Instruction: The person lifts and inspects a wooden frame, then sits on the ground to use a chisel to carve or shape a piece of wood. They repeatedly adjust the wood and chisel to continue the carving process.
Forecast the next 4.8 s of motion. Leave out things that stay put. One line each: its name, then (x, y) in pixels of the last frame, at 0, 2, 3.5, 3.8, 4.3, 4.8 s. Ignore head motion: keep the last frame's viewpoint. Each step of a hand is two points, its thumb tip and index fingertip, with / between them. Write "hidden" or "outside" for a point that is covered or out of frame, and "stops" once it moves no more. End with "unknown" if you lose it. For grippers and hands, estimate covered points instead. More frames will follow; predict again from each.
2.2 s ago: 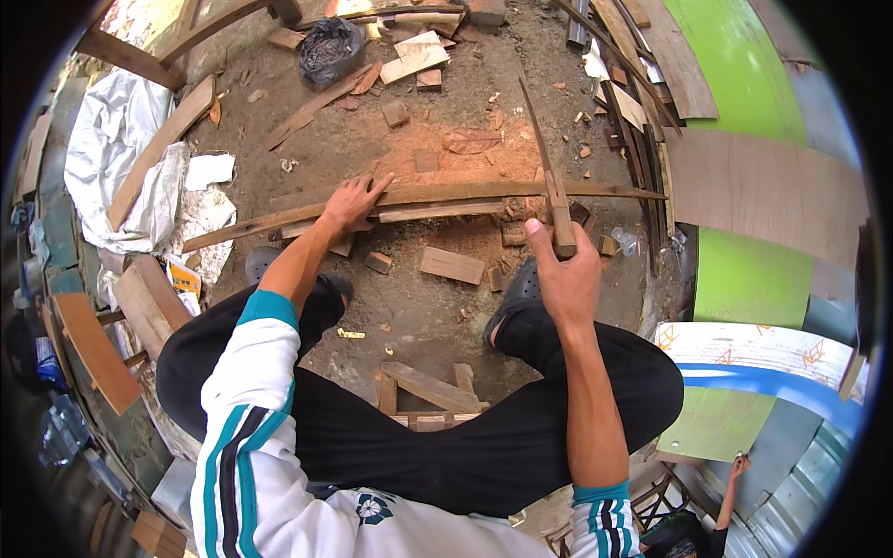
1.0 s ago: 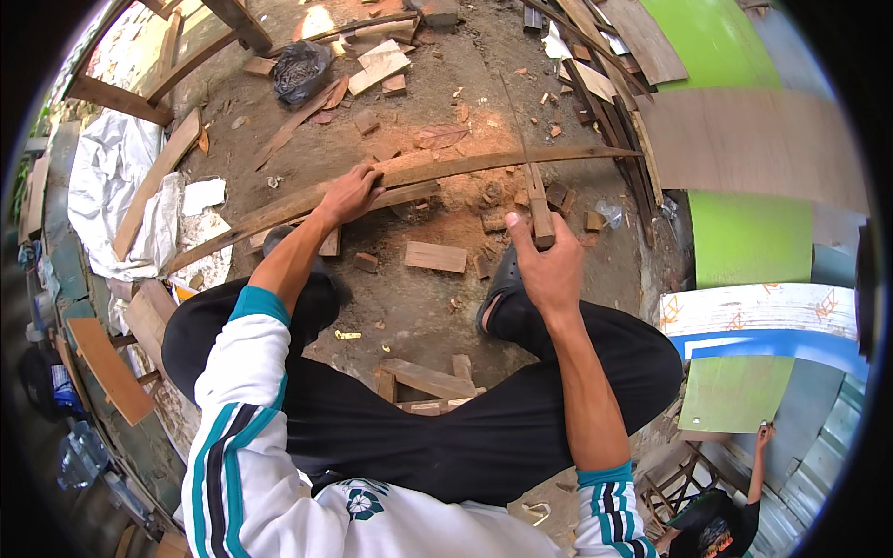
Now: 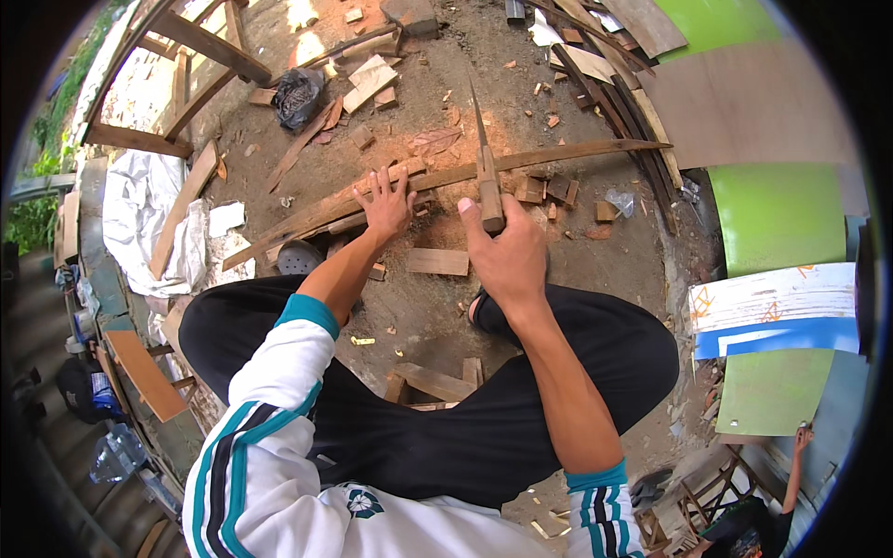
hand saw with wooden handle: (486, 160) (518, 147) (579, 111) (577, 110) (510, 122) (498, 148)
long dark wooden strip: hidden (435, 232) (447, 269) (410, 249) (402, 215) (429, 208)
right hand: (462, 202)/(480, 221) (511, 180)/(511, 191) (547, 124)/(536, 123) (533, 102)/(522, 120) (482, 162)/(511, 190) (480, 182)/(502, 202)

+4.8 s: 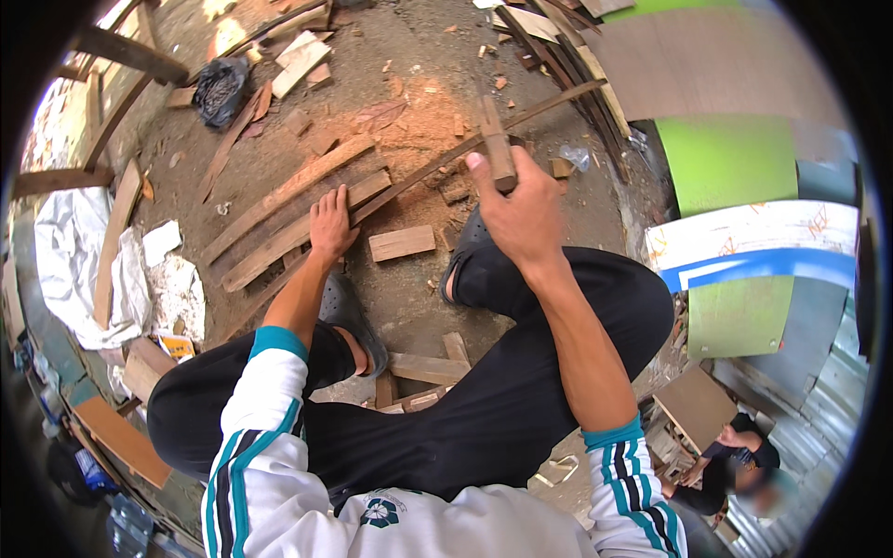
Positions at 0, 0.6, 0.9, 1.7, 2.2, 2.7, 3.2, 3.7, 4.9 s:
hand saw with wooden handle: (488, 119) (487, 144) (467, 141) (477, 161) (455, 154) (448, 157) (448, 158) (451, 156) (466, 152)
long dark wooden strip: (398, 188) (394, 201) (366, 181) (399, 194) (388, 217) (388, 217) (388, 217) (388, 217) (415, 239)
shorter brown wooden strip: (286, 194) (286, 194) (268, 196) (295, 187) (276, 196) (271, 200) (264, 206) (281, 222) (283, 233)
thick pale wooden plank: (300, 230) (304, 217) (280, 204) (304, 211) (286, 215) (285, 215) (286, 214) (300, 232) (296, 241)
left hand: (358, 226)/(344, 189) (342, 224)/(342, 173) (333, 199)/(333, 149) (346, 216)/(339, 169) (335, 192)/(326, 166) (334, 202)/(325, 162) (322, 215)/(312, 161) (338, 235)/(322, 182) (386, 247)/(376, 236)
right hand: (474, 157)/(494, 176) (470, 189)/(492, 205) (464, 187)/(481, 190) (467, 206)/(491, 219) (453, 207)/(478, 215) (449, 210)/(474, 217) (452, 212)/(473, 213) (451, 210)/(476, 218) (461, 202)/(485, 211)

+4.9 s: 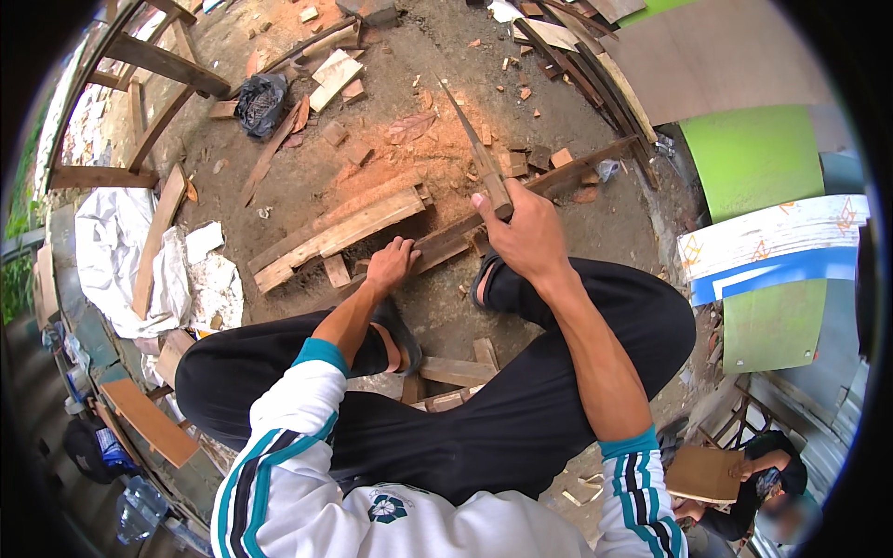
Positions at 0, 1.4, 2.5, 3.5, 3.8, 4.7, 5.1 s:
hand saw with wooden handle: (480, 153) (506, 152) (535, 152) (513, 155) (510, 148) (500, 142) (511, 137)
long dark wooden strip: (440, 240) (413, 195) (452, 161) (398, 197) (399, 197) (366, 203) (342, 221)
left hand: (419, 253)/(409, 243) (412, 210)/(397, 191) (475, 172)/(460, 147) (395, 215)/(374, 199) (394, 213)/(376, 207) (368, 228)/(352, 213) (344, 254)/(331, 235)
right hand: (476, 199)/(501, 209) (498, 194)/(516, 203) (523, 193)/(537, 201) (505, 192)/(522, 199) (501, 188)/(520, 195) (499, 194)/(514, 200) (503, 213)/(517, 191)

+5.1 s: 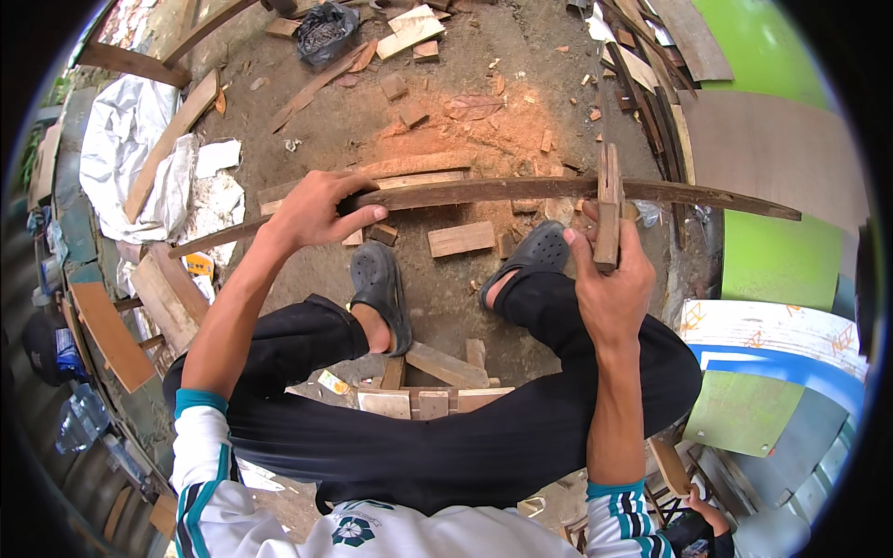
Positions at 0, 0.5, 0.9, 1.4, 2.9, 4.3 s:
hand saw with wooden handle: (608, 160) (598, 144) (522, 151) (530, 101) (530, 109) (646, 153)
long dark wooden strip: (467, 191) (407, 201) (370, 238) (324, 188) (419, 202) (453, 177)
left hand: (381, 215)/(370, 189) (371, 232)/(350, 184) (352, 255)/(337, 211) (226, 165)/(230, 153) (342, 231)/(320, 179) (426, 207)/(425, 163)
right hand: (574, 232)/(593, 215) (553, 230)/(581, 215) (528, 258)/(555, 228) (535, 224)/(563, 205) (529, 218)/(562, 197) (603, 216)/(632, 228)

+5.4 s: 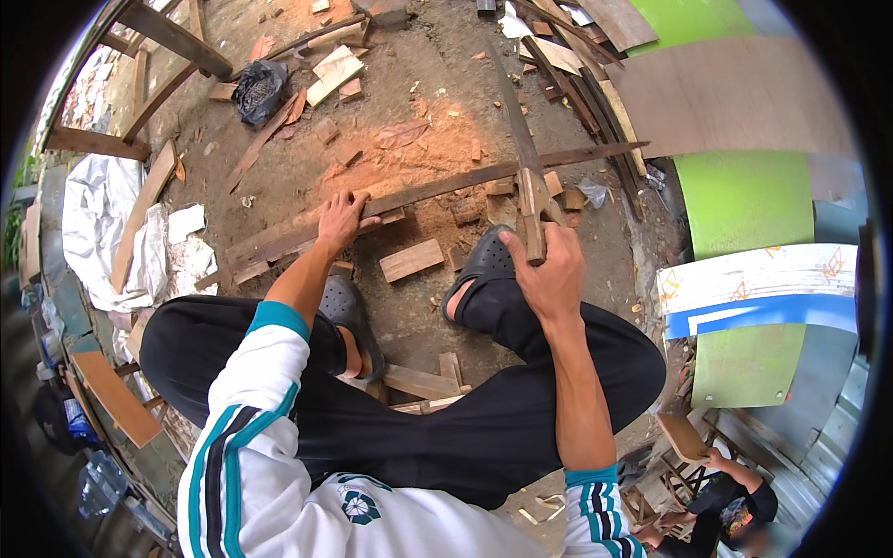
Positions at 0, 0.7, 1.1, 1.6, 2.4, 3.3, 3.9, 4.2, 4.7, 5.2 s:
hand saw with wooden handle: (527, 165) (460, 174) (471, 219) (430, 209) (422, 226) (419, 232) (427, 236) (423, 210) (427, 202) (418, 202)
long dark wooden strip: (412, 195) (423, 194) (417, 195) (410, 197) (425, 199) (431, 202) (426, 201) (422, 201) (413, 205) (406, 198)
right hand: (504, 235)/(536, 240) (455, 238)/(483, 247) (467, 273)/(461, 267) (443, 259)/(431, 254) (432, 275)/(423, 276) (432, 287)/(434, 311) (442, 293)/(445, 317) (432, 245)/(437, 278) (441, 244)/(442, 278) (425, 250)/(451, 219)

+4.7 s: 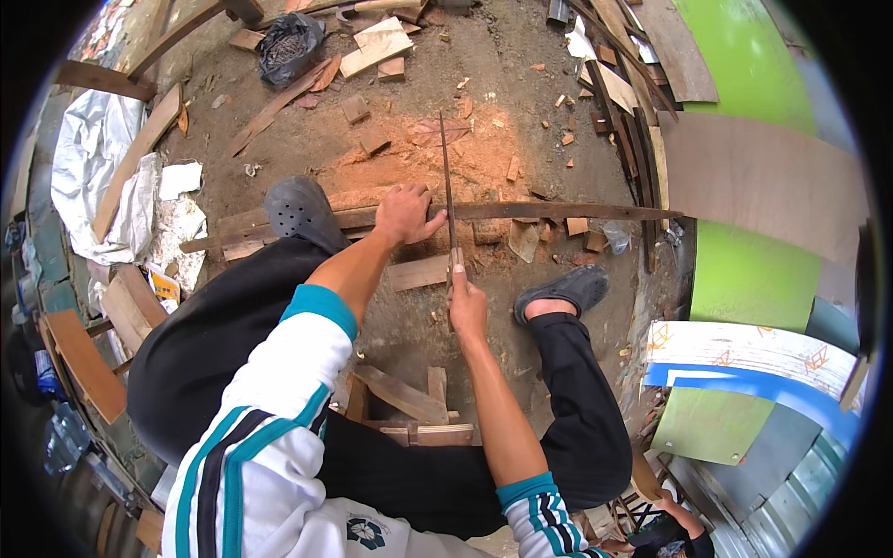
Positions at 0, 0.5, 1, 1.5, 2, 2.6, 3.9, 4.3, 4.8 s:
hand saw with wooden handle: (451, 216) (448, 224) (451, 286) (459, 294) (453, 294) (457, 265) (457, 256) (452, 256) (449, 254)
left hand: (442, 213)/(424, 199) (410, 201)/(388, 180) (419, 256)/(398, 191) (420, 260)/(396, 192) (419, 258)/(395, 194) (422, 255)/(402, 189) (414, 248)/(411, 199) (401, 252)/(409, 201) (402, 251)/(408, 202)
right hand: (458, 266)/(450, 300) (446, 279)/(477, 247) (454, 345)/(472, 308) (465, 363)/(478, 325) (457, 367)/(473, 324) (453, 319)/(470, 285) (457, 303)/(477, 275) (450, 302)/(469, 276) (449, 308)/(466, 281)

